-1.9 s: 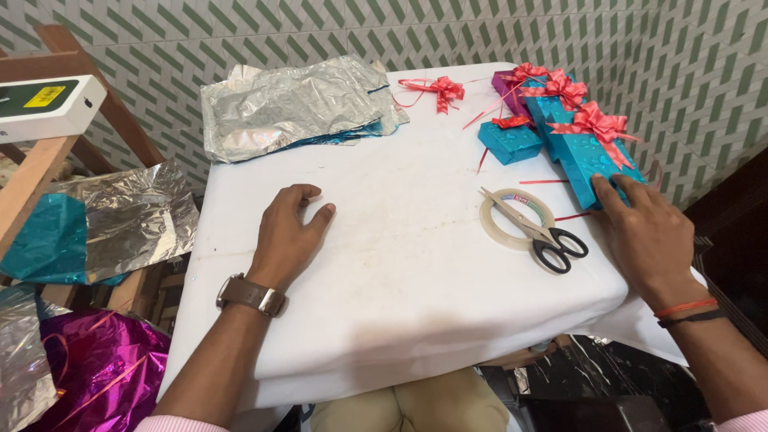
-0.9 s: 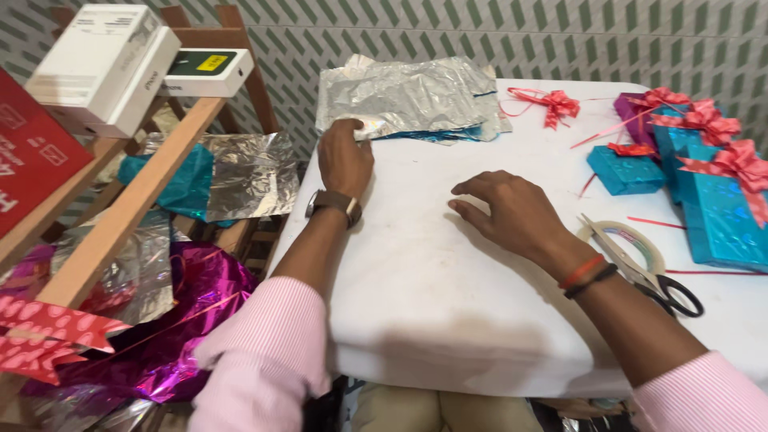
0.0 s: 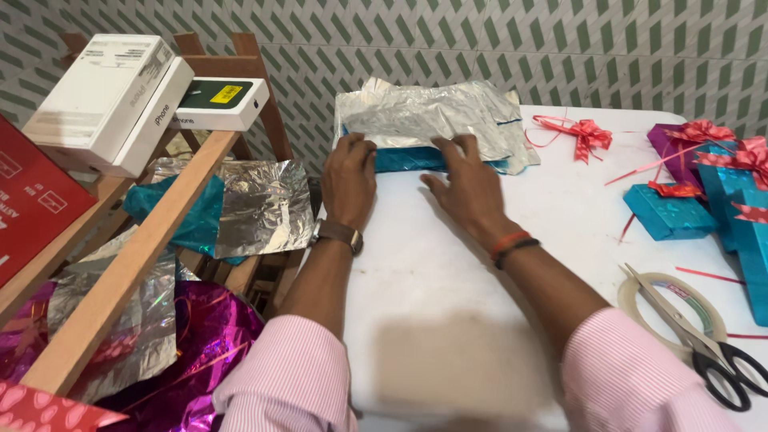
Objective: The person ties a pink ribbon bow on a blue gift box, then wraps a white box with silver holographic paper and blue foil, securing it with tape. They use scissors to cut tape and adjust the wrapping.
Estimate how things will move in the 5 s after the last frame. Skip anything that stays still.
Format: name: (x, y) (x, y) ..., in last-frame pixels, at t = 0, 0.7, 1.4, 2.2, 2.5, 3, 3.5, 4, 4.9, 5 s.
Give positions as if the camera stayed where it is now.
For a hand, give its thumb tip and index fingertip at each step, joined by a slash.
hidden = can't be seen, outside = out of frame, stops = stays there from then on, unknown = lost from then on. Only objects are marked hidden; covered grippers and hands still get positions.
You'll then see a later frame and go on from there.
small silver and blue foil sheet: (422, 122) (460, 149) (482, 307) (430, 308) (393, 308) (395, 306) (396, 316) (432, 314) (489, 286) (489, 274)
left hand: (372, 153)/(374, 148) (396, 171)/(385, 152) outside/(477, 359) outside/(420, 385) outside/(388, 383) outside/(389, 382) outside/(392, 382) outside/(432, 379) (342, 152)/(342, 151) (349, 141)/(349, 139)
right hand: (427, 180)/(436, 148) (514, 202)/(509, 189) (580, 358)/(546, 321) (421, 285)/(416, 235) (389, 306)/(382, 247) (382, 273)/(374, 231) (431, 318)/(418, 262) (540, 382)/(480, 342) (580, 376)/(550, 326) (580, 334)/(560, 305)

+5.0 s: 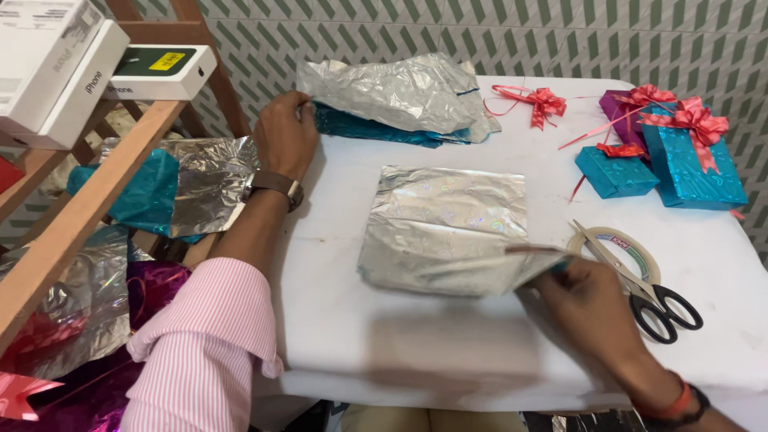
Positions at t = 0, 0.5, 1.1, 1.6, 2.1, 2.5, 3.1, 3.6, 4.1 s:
small silver and blue foil sheet: (450, 234) (449, 216) (556, 60) (432, 60) (388, 95) hidden hidden hidden hidden
large silver holographic and blue foil sheet: hidden hidden hidden hidden (306, 122) (343, 94) (412, 27) (451, 1) (387, 158)
stack of silver and blue foil sheets: (394, 100) (387, 108) (359, 105) (329, 101) (370, 97) stops
left hand: (307, 105)/(306, 103) (318, 141)/(326, 136) (326, 159)/(323, 162) (319, 150)/(322, 152) (314, 143)/(306, 129) (349, 172)/(340, 167) (350, 165)/(332, 147) (345, 163)/(328, 138) (323, 158)/(327, 160)
right hand: (530, 282)/(513, 257) (502, 279)/(477, 251) (643, 51)/(637, 46) (395, 106)/(390, 101) (344, 141)/(359, 146) (367, 104)/(369, 113) (468, 10)/(469, 16) (479, 6)/(493, 24) (410, 165)/(403, 170)

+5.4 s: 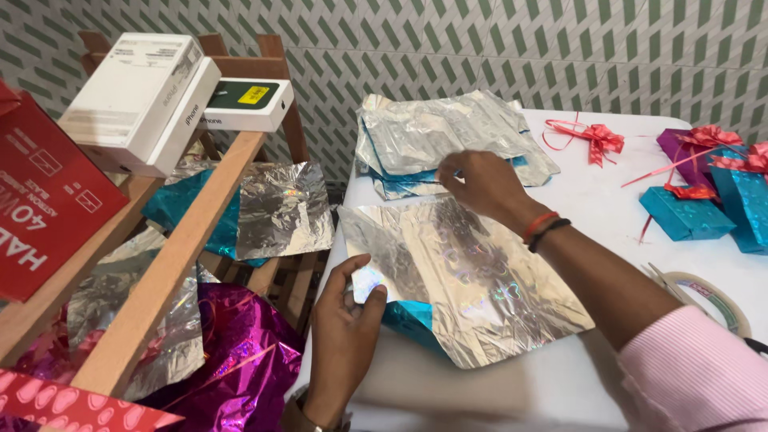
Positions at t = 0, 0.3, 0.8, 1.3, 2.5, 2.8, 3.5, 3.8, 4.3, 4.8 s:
small silver and blue foil sheet: (442, 130) (442, 130) (442, 130) (442, 130) (454, 124) stops
large silver holographic and blue foil sheet: (462, 276) (453, 274) (461, 281) (495, 320) (530, 301) (524, 305) (517, 313) (546, 270) (531, 292) (524, 281)
stack of silver and blue foil sheets: (451, 148) (451, 148) (451, 148) (451, 148) (461, 136) (457, 135) (462, 130) (457, 134) stops
left hand: (382, 291)/(370, 260) (378, 296)/(367, 267) (373, 310)/(370, 261) (447, 385)/(446, 352) (439, 176)/(431, 150) (438, 169)/(428, 161) (463, 174)/(448, 162) (524, 325)/(515, 278) outside/(547, 368) outside/(554, 375)
right hand: (443, 181)/(446, 171) (425, 208)/(429, 194) (481, 235)/(487, 215) (550, 253)/(554, 218) (586, 355)/(581, 327) (581, 358)/(582, 317) (580, 357)/(575, 325) (593, 305)/(581, 277) (527, 316)/(512, 275) (474, 266)/(460, 231)

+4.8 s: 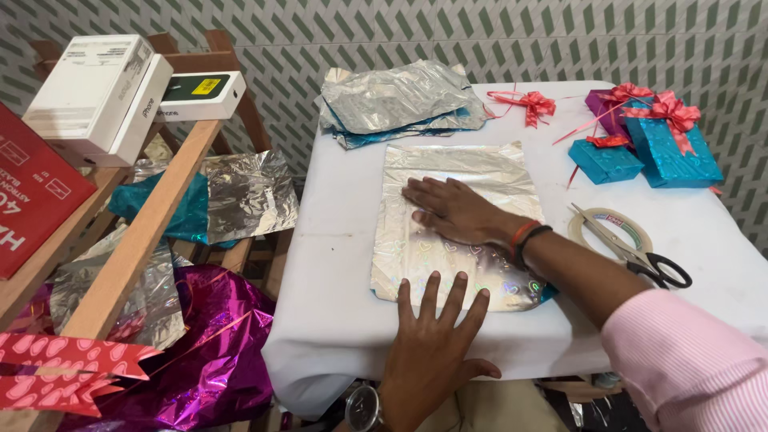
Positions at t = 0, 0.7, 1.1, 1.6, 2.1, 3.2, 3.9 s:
left hand: (499, 378)/(481, 294) (498, 374)/(481, 290) (488, 372)/(471, 287) (484, 354)/(470, 282) (481, 350)/(469, 279) (481, 351)/(471, 284) (475, 348)/(465, 278)
right hand: (419, 220)/(407, 192) (467, 257)/(465, 217) (468, 264)/(468, 219) (477, 221)/(481, 186) (479, 178)/(499, 152) (475, 175)/(494, 147) (510, 343)/(525, 272)

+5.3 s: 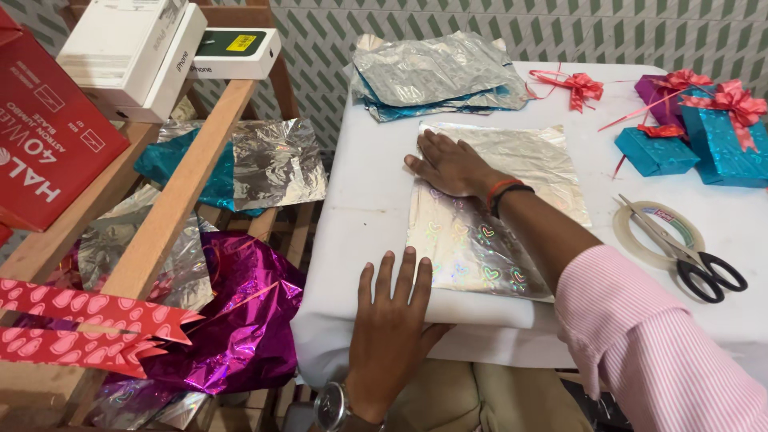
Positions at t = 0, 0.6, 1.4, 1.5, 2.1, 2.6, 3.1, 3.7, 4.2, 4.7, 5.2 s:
large silver holographic and blue foil sheet: (498, 206) (499, 206) (496, 206) (494, 208) (496, 206) (497, 206) (495, 210) (497, 207) (521, 215) stops
left hand: (450, 325)/(422, 261) (449, 321)/(423, 258) (445, 327)/(424, 261) (445, 327)/(424, 260) (444, 325)/(424, 259) (446, 327)/(424, 261) (440, 328)/(421, 262) (440, 326)/(422, 259) (443, 324)/(421, 259) (447, 329)/(427, 267) (411, 112)/(359, 71)
right hand: (411, 162)/(422, 139) (377, 196)/(390, 163) (388, 143)/(395, 121) (389, 138)/(397, 117) (413, 179)/(411, 152) (416, 146)/(417, 130) (435, 179)/(432, 152) (495, 155)/(512, 119) (520, 304)/(512, 241) (581, 326)/(587, 282) (582, 315)/(587, 274)

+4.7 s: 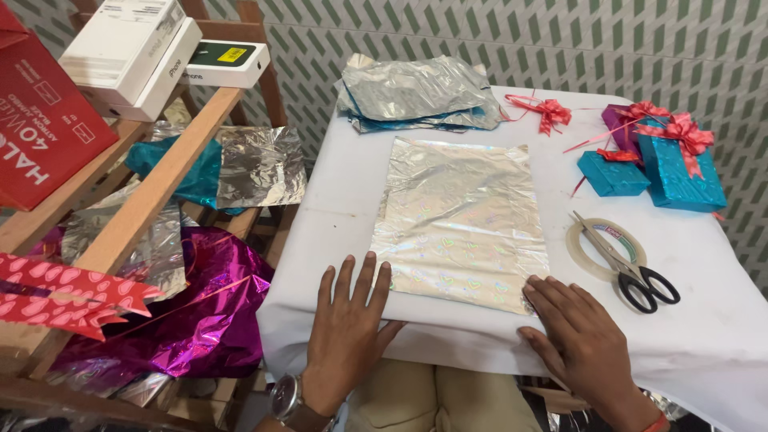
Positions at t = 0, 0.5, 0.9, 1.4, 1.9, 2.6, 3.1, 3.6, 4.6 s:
white iPhone box: (122, 42) (122, 42) (156, 17) (163, 27) (316, 35) (489, 208) (492, 227) stops
left hand: (402, 324)/(385, 265) (369, 124)/(328, 88) (214, 70)/(173, 21) (181, 80)/(158, 55) (305, 9)/outside (444, 168)/(437, 175) (470, 222)/(453, 192) (477, 255)/(468, 194) (472, 254)/(468, 196)
right hand: (522, 327)/(528, 287) (527, 319)/(533, 281) (529, 314)/(537, 277) (531, 316)/(538, 281) (531, 317)/(539, 282) (544, 318)/(549, 292) (551, 315)/(557, 295) (521, 336)/(524, 307) (527, 330)/(529, 312)

